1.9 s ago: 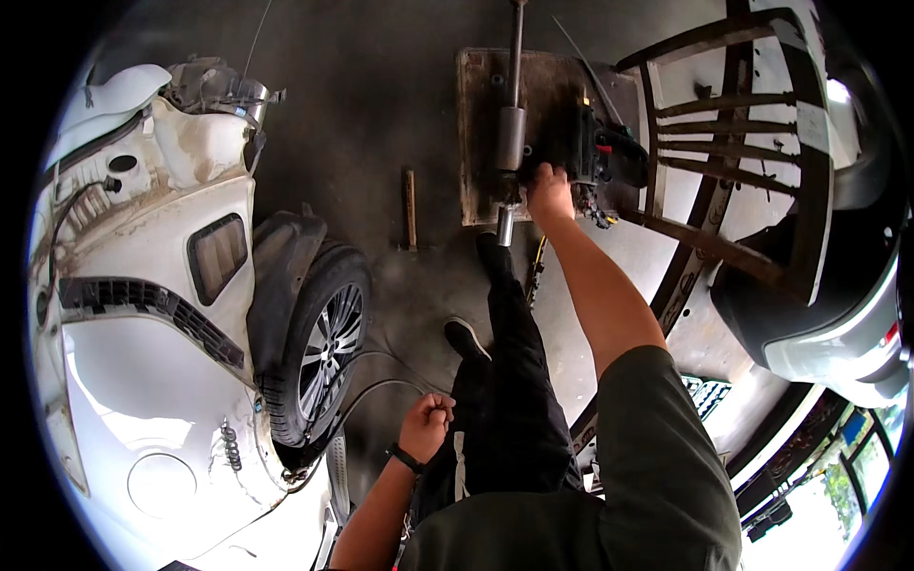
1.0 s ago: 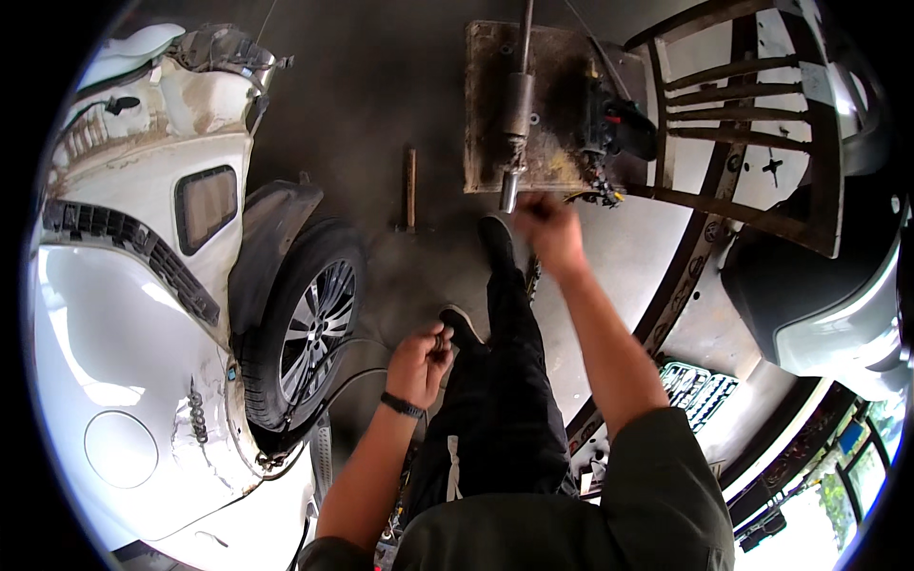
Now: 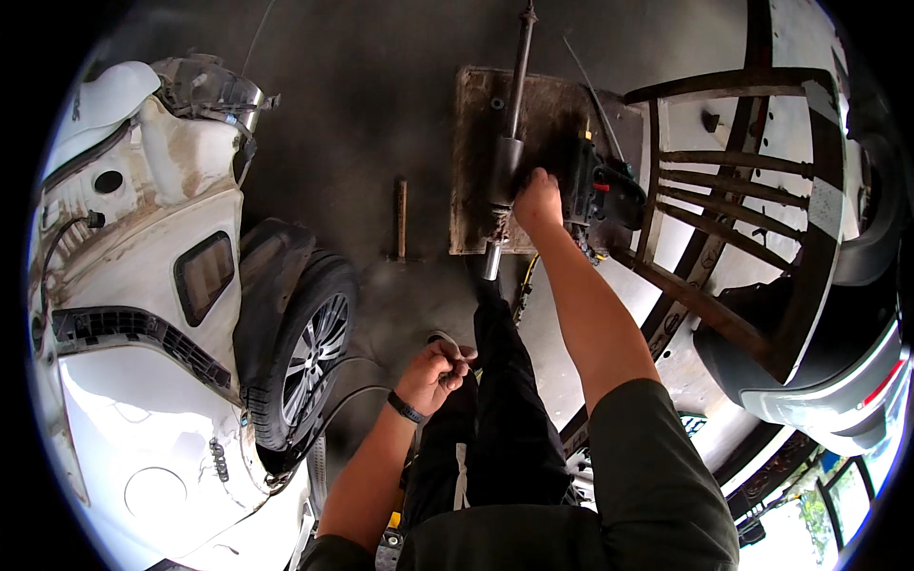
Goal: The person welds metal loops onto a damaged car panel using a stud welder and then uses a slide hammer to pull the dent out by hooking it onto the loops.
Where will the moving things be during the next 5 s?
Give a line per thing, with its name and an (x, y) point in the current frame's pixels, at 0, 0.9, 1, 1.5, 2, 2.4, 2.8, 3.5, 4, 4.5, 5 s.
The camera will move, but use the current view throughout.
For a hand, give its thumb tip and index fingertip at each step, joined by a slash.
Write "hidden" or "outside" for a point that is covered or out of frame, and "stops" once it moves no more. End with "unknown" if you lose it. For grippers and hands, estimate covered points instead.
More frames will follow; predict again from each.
black stud welder gun with brass tip: (584, 178) (602, 183) (598, 186) (567, 268) (361, 488) (359, 497) (329, 521) (321, 515) (306, 496) stops
handful of metal loops: (450, 374) (447, 371) (433, 394) (402, 445) (328, 477) (312, 491) (292, 506) (263, 495) (261, 470) hidden hidden
metal loop washer: hidden hidden hidden hidden hidden hidden hidden (248, 484) (236, 475) (228, 472) (227, 480)
left hand: (449, 364)/(452, 359) (446, 367)/(457, 368) (436, 391)/(447, 391) (398, 440)/(404, 439) (320, 470)/(324, 467) (302, 486)/(300, 476) (279, 499)/(280, 496) (248, 488)/(254, 488) (257, 469)/(246, 457) (256, 470)/(234, 456) (247, 491)/(229, 463)
right hand: (526, 189)/(531, 179) (611, 203)/(611, 176) (606, 209)/(606, 176) (557, 304)/(569, 267) (369, 507)/(361, 490) (368, 515)/(358, 499) (351, 547)/(334, 523) (331, 538)/(326, 515) (333, 527)/(311, 504) (323, 520)/(306, 502) (319, 519)/(306, 502)

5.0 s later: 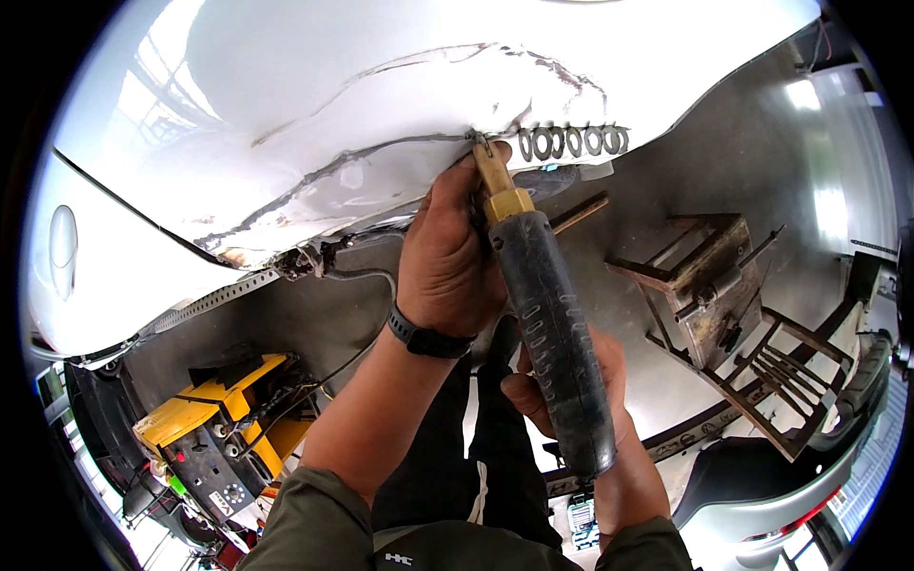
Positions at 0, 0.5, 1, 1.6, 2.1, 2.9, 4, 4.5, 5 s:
black stud welder gun with brass tip: (550, 328) (547, 331) (566, 407) (570, 405) (564, 407) (554, 407) (520, 352) stops
handful of metal loops: hidden hidden (473, 321) (454, 276) (448, 266) (441, 282) hidden hidden hidden
metal loop washer: hidden hidden hidden (460, 252) (455, 248) (458, 245) (460, 150) (470, 147) (469, 149)
left hand: (475, 211)/(488, 142) (477, 197)/(498, 152) (468, 304)/(485, 296) (436, 221)/(466, 235) (433, 227)/(468, 213) (441, 231)/(461, 234) (458, 177)/(494, 181) stops
right hand: (503, 394)/(522, 346) (504, 396)/(521, 333) (520, 458)/(533, 415) (513, 466)/(519, 417) (530, 437)/(512, 420) (521, 444)/(511, 405) (468, 402)/(491, 356) stops

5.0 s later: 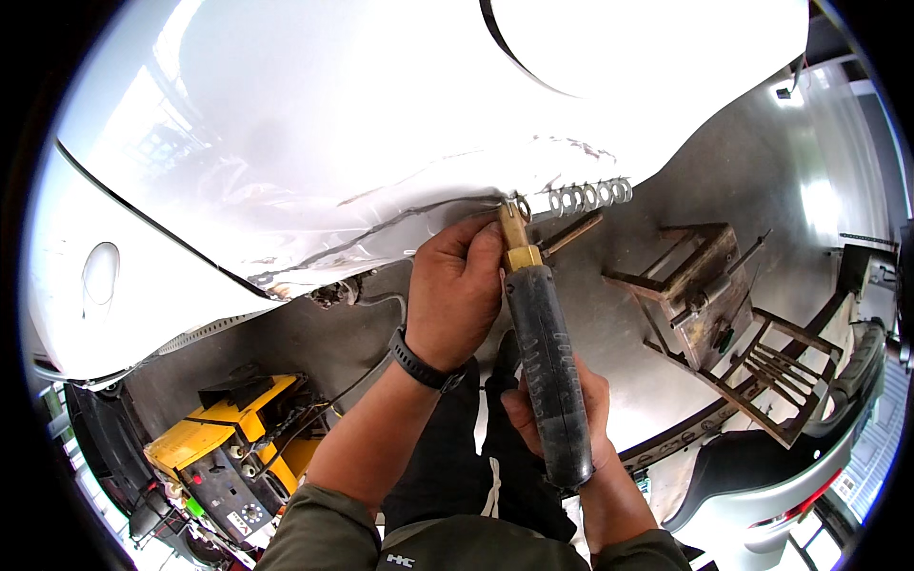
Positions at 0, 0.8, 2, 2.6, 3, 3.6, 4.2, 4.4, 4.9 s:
black stud welder gun with brass tip: (547, 364) (561, 416) (555, 409) (533, 368) (528, 371) (527, 371) (525, 368) (532, 368) (534, 374)
handful of metal loops: hidden (461, 314) (460, 305) hidden hidden hidden (445, 368) (449, 368) (444, 303)
metal loop washer: hidden (466, 287) (475, 273) (482, 212) stops
left hand: (498, 225)/(517, 221) (464, 294)/(476, 270) (456, 260)/(477, 266) (465, 233)/(486, 223) (464, 223)/(489, 218) (463, 225)/(491, 224) (447, 346)/(464, 336) (449, 343)/(460, 332) (438, 263)/(456, 271)
right hand: (505, 407)/(521, 373) (521, 459)/(533, 425) (522, 450)/(518, 416) (487, 414)/(505, 378) (484, 410)/(507, 368) (482, 410)/(503, 379) (492, 398)/(514, 360) (497, 401)/(516, 366) (493, 414)/(513, 377)

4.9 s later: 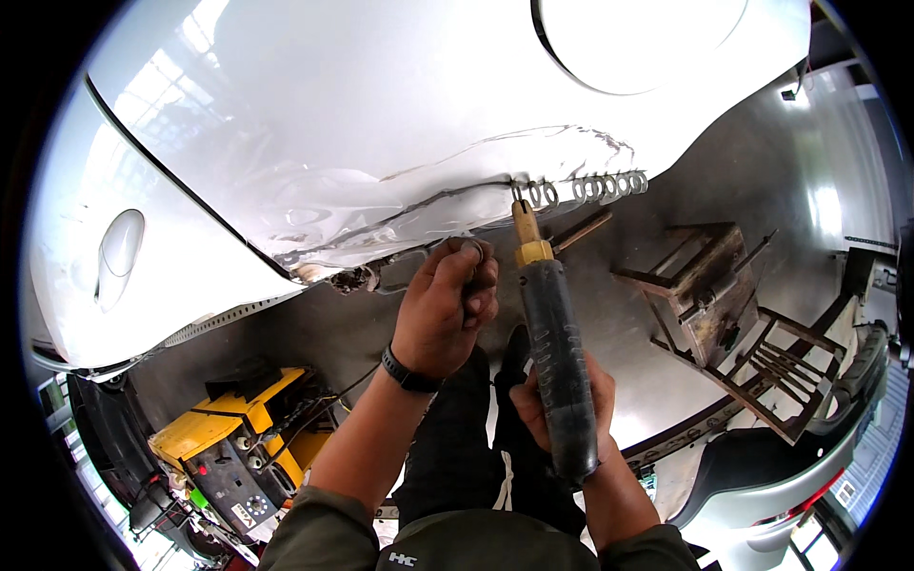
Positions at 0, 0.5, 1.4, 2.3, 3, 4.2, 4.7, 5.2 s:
black stud welder gun with brass tip: (556, 357) (551, 419) (559, 385) (534, 351) (533, 350) (540, 354) (550, 407) (559, 400)
handful of metal loops: (470, 285) (497, 277) hidden hidden hidden (467, 293) (461, 286) (467, 284)
metal loop washer: (470, 248) (508, 247) (496, 247) (502, 192) stops
metal loop washer: hidden hidden hidden hidden hidden (469, 271) (470, 259) (477, 252)
left hand: (465, 247)/(482, 255) (498, 239)/(520, 248) (511, 283)/(510, 245) (489, 212)/(517, 204) (495, 240)/(514, 235) (466, 268)/(476, 258) (456, 242)/(467, 250) (455, 240)/(479, 249)
right hand: (514, 396)/(535, 359) (524, 449)/(540, 420) (519, 431)/(532, 396) (499, 385)/(520, 347) (502, 383)/(517, 352) (510, 384)/(536, 350) (513, 454)/(526, 411) (519, 451)/(529, 414)

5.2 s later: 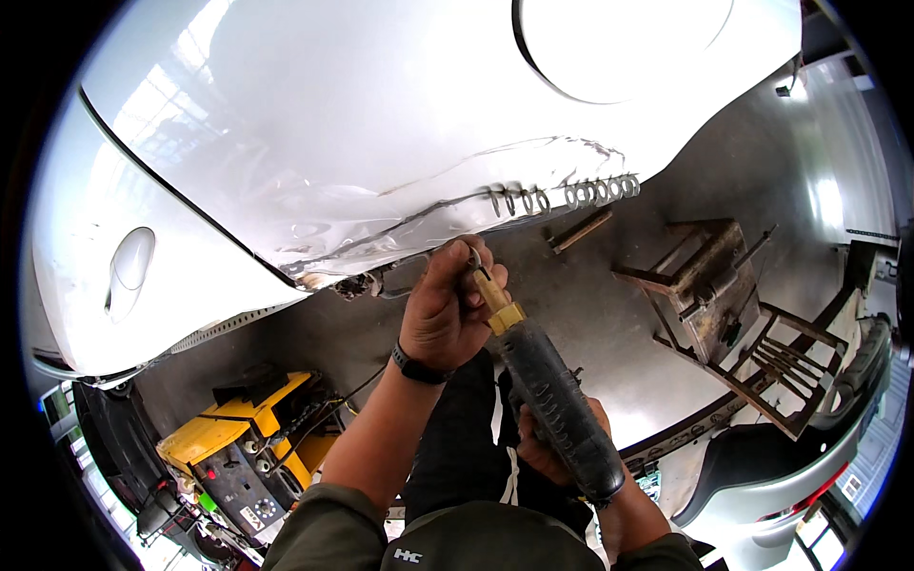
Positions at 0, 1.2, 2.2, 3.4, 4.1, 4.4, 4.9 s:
black stud welder gun with brass tip: (557, 400) (534, 352) (517, 359) (555, 395) (519, 358) (509, 358) (519, 354)
handful of metal loops: (464, 290) hidden (469, 322) (455, 296) hidden hidden hidden
metal loop washer: (474, 258) (483, 204) stops
metal loop washer: hidden hidden hidden (464, 262) (470, 208) stops
left hand: (452, 248)/(475, 256) (488, 266)/(484, 218) (499, 323)/(495, 287) (441, 257)/(464, 262) (463, 230)/(486, 229) (454, 226)/(482, 221) (456, 231)/(481, 228)
right hand: (519, 449)/(528, 413) (506, 383)/(517, 350) (503, 392)/(511, 362) (518, 441)/(526, 406) (489, 391)/(503, 355) (486, 392)/(500, 361) (505, 382)/(511, 354)

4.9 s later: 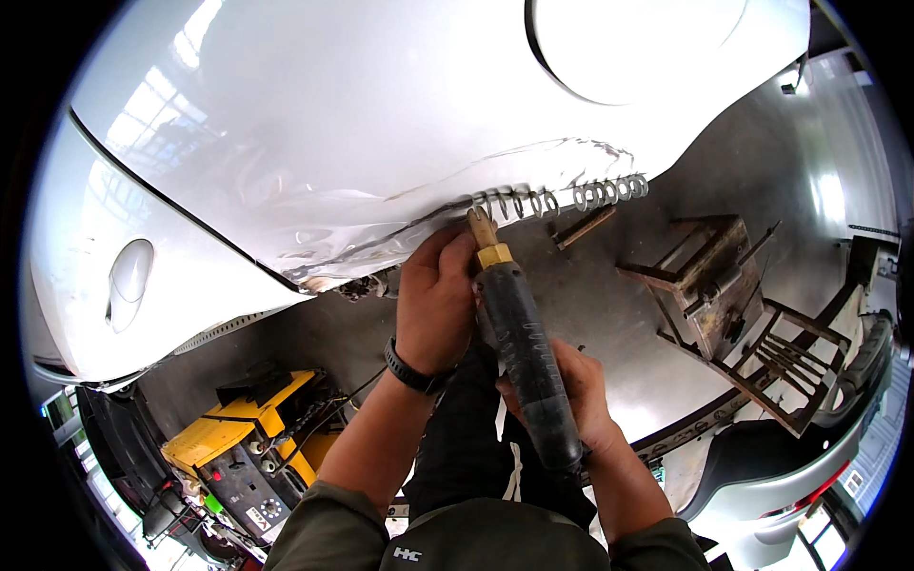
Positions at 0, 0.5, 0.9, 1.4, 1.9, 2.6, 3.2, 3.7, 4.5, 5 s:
black stud welder gun with brass tip: (526, 357) (531, 357) (537, 405) (550, 395) (539, 367) (521, 361) (522, 361) (527, 359) (537, 405) (537, 391)
handful of metal loops: hidden (446, 303) (444, 302) (446, 305) hidden hidden hidden (461, 314) (439, 308) (446, 306)
metal loop washer: hidden (445, 281) (452, 274) (452, 269) (461, 236) (467, 215) stops
left hand: (462, 234)/(486, 230) (437, 284)/(448, 268) (430, 264)/(449, 268) (437, 270)/(461, 272) (471, 278)/(478, 241) (459, 237)/(479, 220) (456, 235)/(478, 218) (453, 286)/(469, 268) (425, 263)/(444, 268) (438, 280)/(458, 268)
right hand: (512, 385)/(518, 357) (510, 391)/(517, 356) (512, 448)/(523, 419) (514, 445)/(512, 416) (500, 415)/(508, 385) (496, 392)/(508, 365) (503, 395)/(512, 367) (513, 393)/(518, 366) (509, 450)/(520, 421) (504, 437)/(513, 406)

